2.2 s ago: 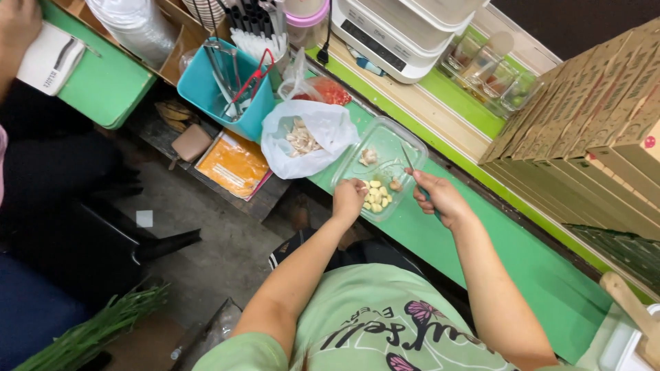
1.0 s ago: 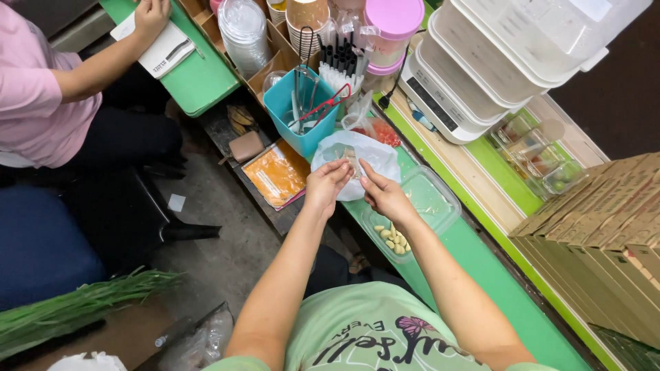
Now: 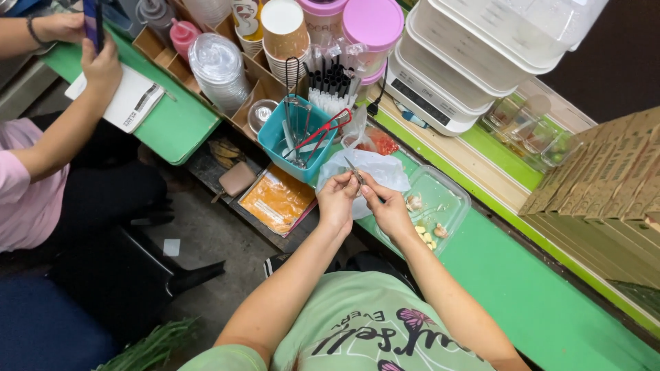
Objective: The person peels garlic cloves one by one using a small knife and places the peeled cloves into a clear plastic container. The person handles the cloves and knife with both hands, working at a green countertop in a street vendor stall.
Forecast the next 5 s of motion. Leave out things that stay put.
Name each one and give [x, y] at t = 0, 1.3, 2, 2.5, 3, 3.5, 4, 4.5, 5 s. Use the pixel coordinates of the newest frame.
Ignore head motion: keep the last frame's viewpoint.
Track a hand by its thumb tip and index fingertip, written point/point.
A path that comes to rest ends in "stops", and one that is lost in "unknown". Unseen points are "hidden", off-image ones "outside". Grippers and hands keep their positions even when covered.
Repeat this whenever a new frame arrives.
small knife with teal handle: [360, 178] [356, 189] [352, 182] [356, 181] [356, 173] [373, 190] [377, 195] [361, 187] [356, 185]
right hand: [360, 184]/[358, 168] [352, 187]/[347, 170] [355, 183]/[349, 168] [356, 183]/[353, 168] [358, 176]/[355, 163] [372, 179]/[365, 170] [374, 179]/[370, 170] [359, 185]/[358, 171] [354, 185]/[350, 167]

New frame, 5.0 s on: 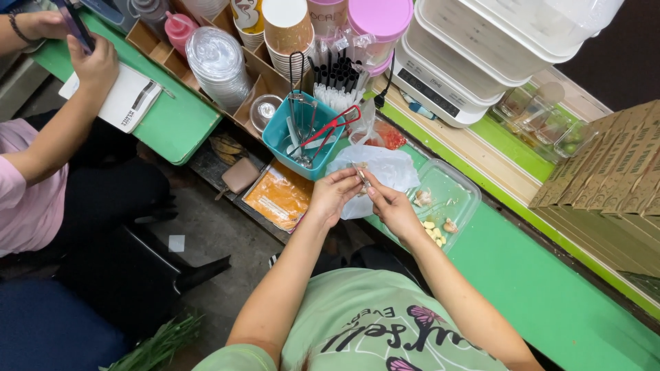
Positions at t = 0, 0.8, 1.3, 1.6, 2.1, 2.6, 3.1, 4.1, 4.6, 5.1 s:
small knife with teal handle: [367, 185] [382, 195] [381, 193] [381, 191] [379, 186] [374, 188] [367, 187] [388, 185] [373, 173] [378, 173]
garlic clove: [361, 176] [369, 177] [369, 175] [370, 171] [367, 170] [358, 168] [357, 163] [369, 164] stops
left hand: [363, 176]/[359, 168] [371, 180]/[370, 170] [369, 177]/[368, 167] [370, 173]/[367, 161] [366, 172]/[366, 159] [360, 171]/[357, 158] [357, 166]/[353, 157] [369, 166]/[370, 156] stops
right hand: [365, 185]/[361, 167] [384, 189]/[376, 176] [383, 186]/[374, 174] [380, 183]/[373, 168] [382, 180]/[374, 167] [376, 179]/[368, 167] [368, 180]/[362, 164] [389, 174]/[381, 162] [377, 179]/[372, 159] [379, 176]/[374, 158]

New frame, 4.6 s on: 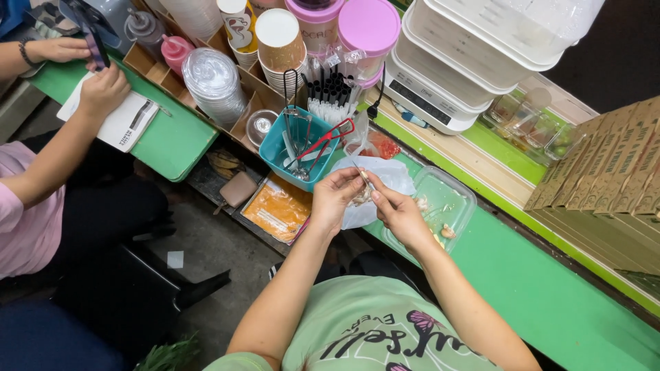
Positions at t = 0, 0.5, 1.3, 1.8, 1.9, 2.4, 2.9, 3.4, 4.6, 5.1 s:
small knife with teal handle: [369, 185] [374, 185] [389, 190] [376, 189] [376, 188] [388, 191] [375, 184] [378, 186] [374, 196] [374, 202]
garlic clove: [363, 175] [364, 174] [365, 173] [365, 171] [367, 172] [369, 172] [369, 169] [365, 171] [353, 189] [360, 188]
left hand: [363, 178]/[360, 168] [366, 178]/[361, 169] [363, 177]/[364, 169] [365, 174]/[365, 166] [365, 175]/[365, 166] [370, 174]/[370, 163] [366, 172]/[365, 162] [365, 172]/[365, 162] [353, 189]/[351, 182] [361, 189]/[358, 180]
right hand: [373, 191]/[367, 172] [375, 188]/[369, 171] [390, 183]/[382, 168] [380, 194]/[374, 173] [379, 193]/[374, 173] [391, 185]/[382, 171] [381, 189]/[375, 171] [382, 181]/[373, 166] [373, 196]/[368, 182] [371, 202]/[363, 184]

